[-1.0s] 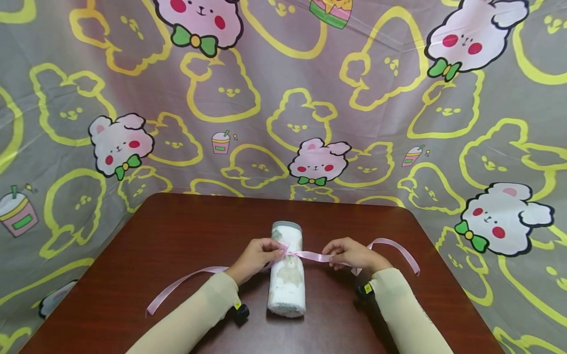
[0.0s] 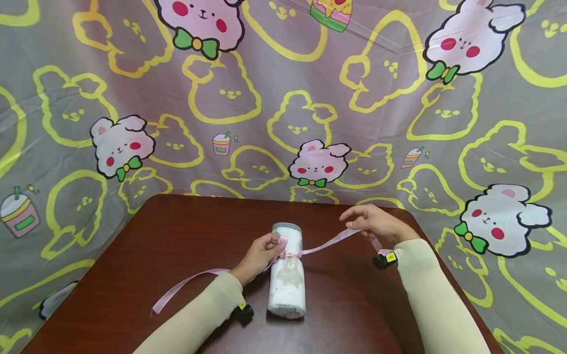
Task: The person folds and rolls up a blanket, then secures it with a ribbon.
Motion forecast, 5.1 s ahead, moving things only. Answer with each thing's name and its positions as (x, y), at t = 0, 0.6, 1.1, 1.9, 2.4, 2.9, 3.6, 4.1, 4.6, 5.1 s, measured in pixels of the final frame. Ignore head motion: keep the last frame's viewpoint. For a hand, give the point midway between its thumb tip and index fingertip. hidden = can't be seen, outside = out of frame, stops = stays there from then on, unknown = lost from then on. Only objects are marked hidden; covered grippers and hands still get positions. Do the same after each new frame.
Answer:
right hand: (345, 223) (337, 188) (326, 161) (253, 167) (240, 188) (265, 204) (294, 234) (289, 242) (292, 240) (284, 243)

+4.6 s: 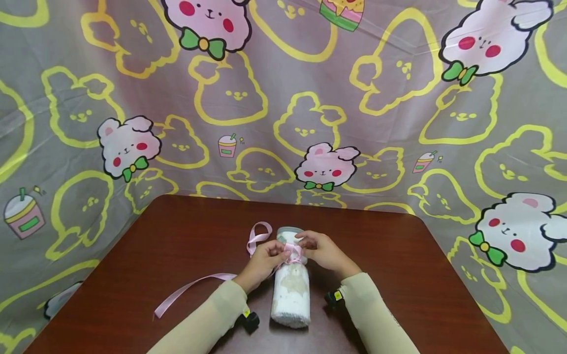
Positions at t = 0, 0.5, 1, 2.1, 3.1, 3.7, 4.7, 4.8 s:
left hand: (288, 255) (289, 257) (287, 258) (274, 256) (241, 261) (210, 254) (148, 239) (146, 236)
right hand: (298, 246) (289, 249) (291, 248) (288, 260) (292, 255) stops

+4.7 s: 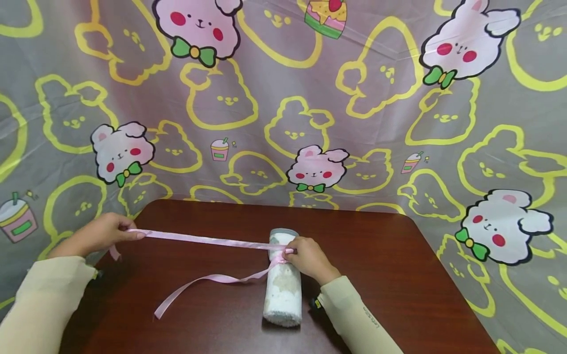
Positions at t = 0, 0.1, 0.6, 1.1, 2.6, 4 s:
left hand: (140, 242) (139, 239) (156, 219) (213, 215) (311, 304) (285, 253)

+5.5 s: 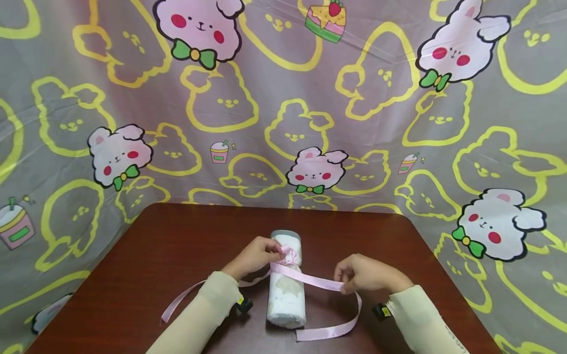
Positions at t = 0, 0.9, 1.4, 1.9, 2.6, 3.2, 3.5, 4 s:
right hand: (340, 291) (287, 276) (295, 276) (294, 280) (296, 275) (294, 270) (291, 262) (289, 255)

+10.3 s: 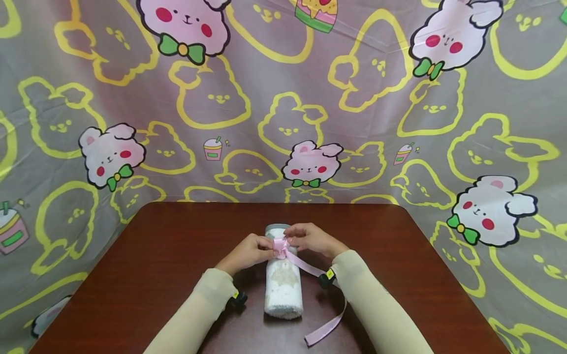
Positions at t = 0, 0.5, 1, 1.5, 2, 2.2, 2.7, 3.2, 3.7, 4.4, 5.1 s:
left hand: (276, 257) (276, 253) (276, 252) (276, 250) (277, 246) (277, 243) (275, 239) (266, 238) (261, 240) (257, 259) (252, 258)
right hand: (286, 238) (290, 235) (290, 239) (291, 229) (292, 231) (291, 229) (293, 225) (302, 227) (308, 232) (313, 241) (313, 246)

